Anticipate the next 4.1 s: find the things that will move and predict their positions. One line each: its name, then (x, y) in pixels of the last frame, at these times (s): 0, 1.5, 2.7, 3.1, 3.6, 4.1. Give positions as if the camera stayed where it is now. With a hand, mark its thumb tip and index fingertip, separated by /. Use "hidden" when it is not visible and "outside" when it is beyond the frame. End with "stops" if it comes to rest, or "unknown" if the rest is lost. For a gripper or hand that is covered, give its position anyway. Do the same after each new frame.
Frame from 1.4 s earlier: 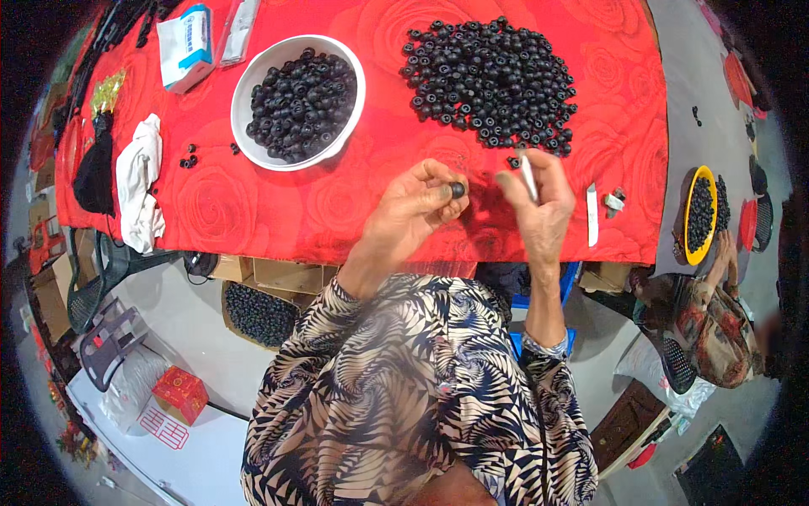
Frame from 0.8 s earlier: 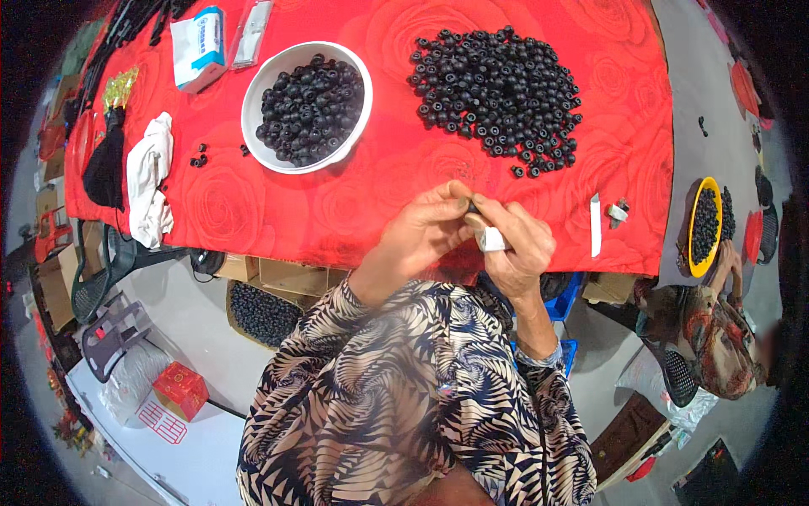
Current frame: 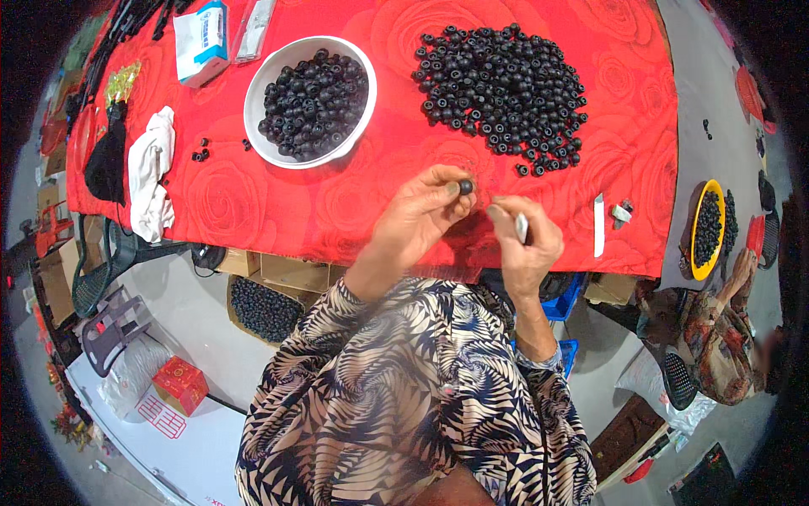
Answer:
small knife with white wrapped handle: (521, 226) (521, 197) (557, 218) (558, 219) (543, 218) (505, 227)
round black bead: hidden hidden hidden (522, 191) (465, 194) (472, 202)
left hand: (448, 185)/(459, 174) (458, 202)/(461, 189) (518, 179)/(523, 170) (519, 196)/(523, 187) (447, 196)/(457, 181) (456, 197)/(466, 187)
right hand: (494, 214)/(499, 205) (493, 194)/(493, 195) (539, 206)/(540, 209) (539, 206)/(540, 209) (510, 211)/(516, 201) (472, 213)/(480, 190)

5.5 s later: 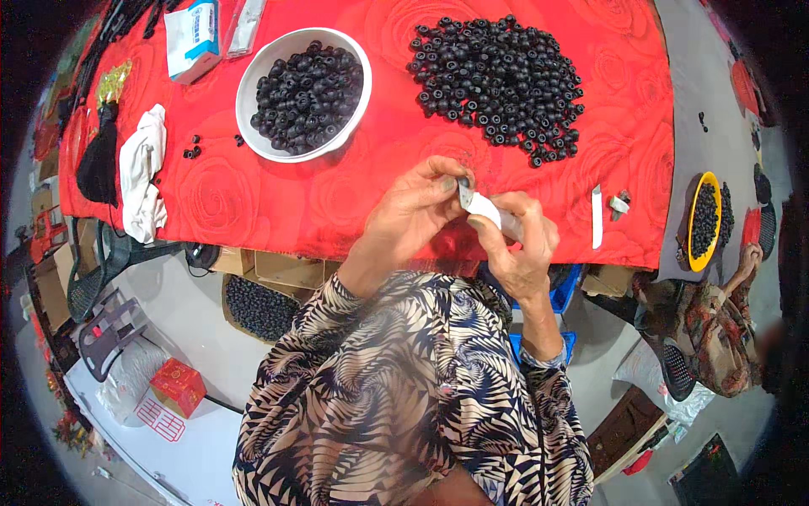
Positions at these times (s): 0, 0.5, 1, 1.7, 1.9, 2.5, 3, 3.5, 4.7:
small knife with white wrapped handle: (484, 209) (480, 206) (477, 209) (473, 208) (472, 211) (520, 180) (526, 188) (524, 186) (509, 196)
round black bead: (463, 183) (458, 186) (459, 185) (452, 187) (448, 192) (457, 192) (471, 204) (503, 232) hidden
left hand: (442, 178)/(455, 169) (439, 182)/(451, 173) (438, 181)/(453, 171) (434, 181)/(447, 173) (433, 185)/(442, 181) (441, 188)/(456, 176) (458, 202)/(472, 193) (495, 227)/(507, 223) (303, 157)/(307, 155)
right hand: (476, 217)/(501, 202) (470, 220)/(494, 203) (466, 222)/(487, 205) (466, 219)/(486, 204) (473, 214)/(491, 200) (519, 183)/(524, 184) (524, 192)/(530, 192) (521, 189)/(528, 188) (503, 197)/(513, 193)

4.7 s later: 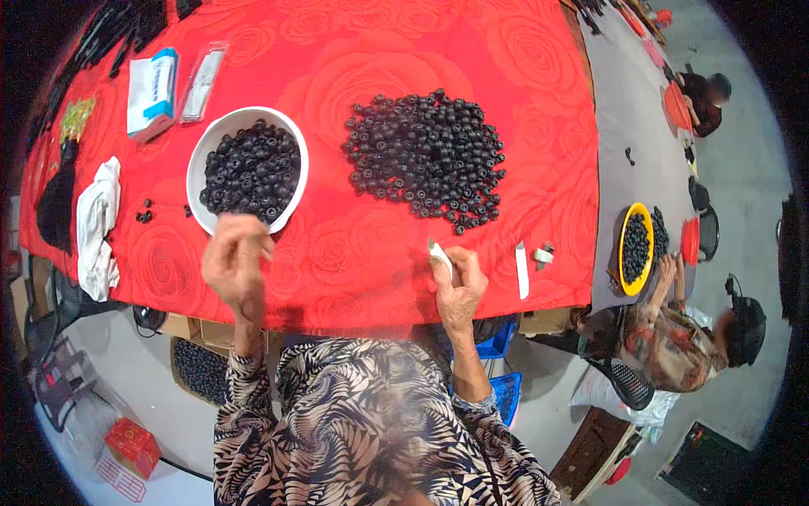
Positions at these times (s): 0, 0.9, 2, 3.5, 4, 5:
small knife with white wrapped handle: (441, 258) (453, 250) hidden (447, 253) (447, 247) (400, 277)
left hand: (255, 231)/(258, 230) (304, 249)/(311, 261) (378, 196)/(380, 186) (365, 253)/(364, 230) (368, 252)/(372, 240) (364, 260)/(367, 240)

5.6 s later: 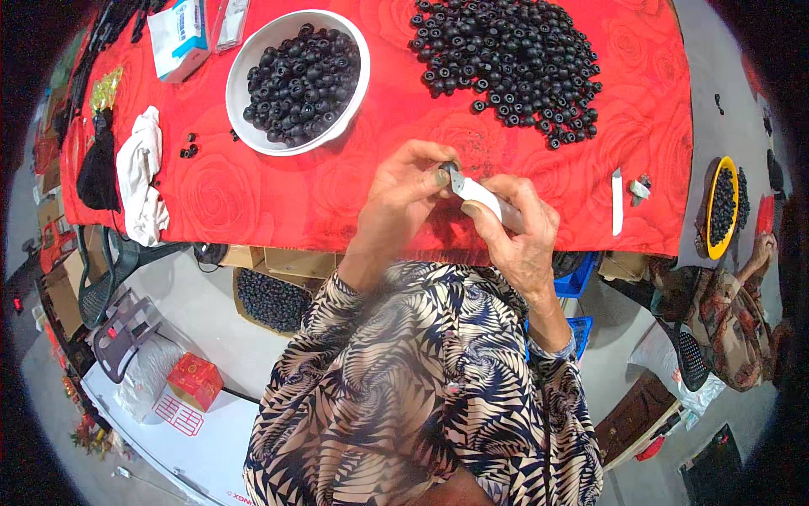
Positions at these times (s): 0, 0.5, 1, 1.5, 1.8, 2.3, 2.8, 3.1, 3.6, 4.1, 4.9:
small knife with white wrapped handle: (479, 196) (480, 197) (479, 199) (488, 191) (487, 194) (478, 199) (477, 198) (480, 195) (478, 195) (485, 198) (516, 193)
round black bead: (449, 168) (450, 170) (451, 171) (449, 174) (452, 170) (449, 165) (450, 164) (454, 166) (452, 169) (449, 176) (471, 186)
left hand: (438, 174)/(442, 154) (438, 179)/(444, 157) (441, 175)/(445, 156) (437, 176)/(444, 157) (434, 169)/(443, 156) (431, 165)/(440, 152) (429, 167)/(441, 149) (434, 165)/(446, 151) (431, 168)/(442, 156) (431, 173)/(440, 164) (455, 181)/(462, 168)

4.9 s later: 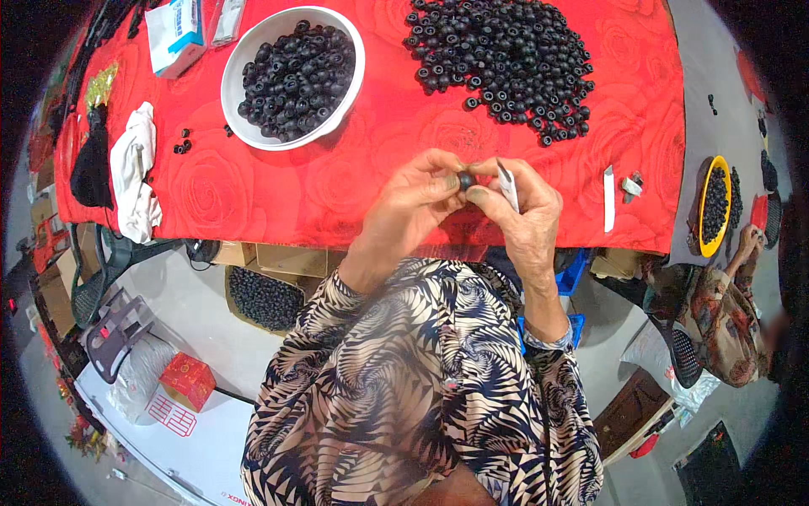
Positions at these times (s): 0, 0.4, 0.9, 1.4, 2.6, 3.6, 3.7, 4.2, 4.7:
small knife with white wrapped handle: (508, 188) (511, 179) (520, 167) (479, 195) (474, 192) (503, 189) (492, 192) (498, 214) (492, 222)
round black bead: (464, 181) (467, 185) (461, 176) (451, 165) (447, 169) (461, 170) (462, 172) (476, 181) (467, 171)
left hand: (448, 176)/(455, 164) (455, 181)/(458, 171) (445, 171)/(455, 162) (434, 163)/(444, 152) (430, 166)/(441, 156) (439, 167)/(452, 156) (443, 166)/(453, 156) (459, 176)/(466, 169) (447, 166)/(457, 158)
right hand: (475, 192)/(479, 172) (480, 185)/(478, 182) (507, 178)/(495, 165) (469, 206)/(490, 184) (468, 204)/(488, 188) (470, 185)/(473, 158) (464, 187)/(467, 160) (479, 189)/(485, 176) (473, 193)/(487, 193)

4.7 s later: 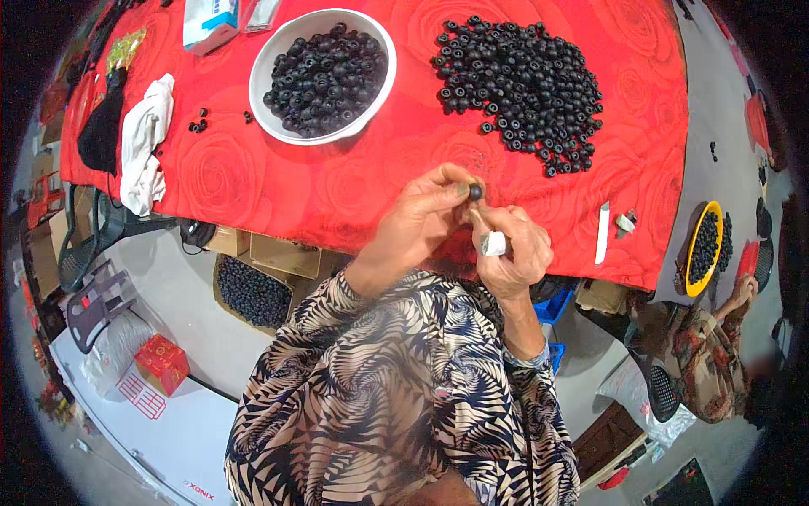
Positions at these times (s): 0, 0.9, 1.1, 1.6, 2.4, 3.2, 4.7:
small knife with white wrapped handle: (493, 243) (502, 213) (492, 215) (483, 209) (480, 211) (474, 208) (496, 227)
round black bead: (475, 192) (460, 176) (460, 178) (460, 182) (456, 185) (449, 182) (475, 204)
left hand: (458, 185)/(468, 178) (439, 170)/(454, 164) (439, 179)/(452, 165) (443, 182)/(453, 166) (443, 189)/(450, 170) (441, 194)/(439, 172) (458, 194)/(467, 191)
right hand: (478, 214)/(492, 214) (488, 222)/(505, 204) (481, 223)/(497, 205) (474, 216)/(496, 201) (471, 219)/(493, 205) (466, 217)/(484, 203) (478, 225)/(486, 193)

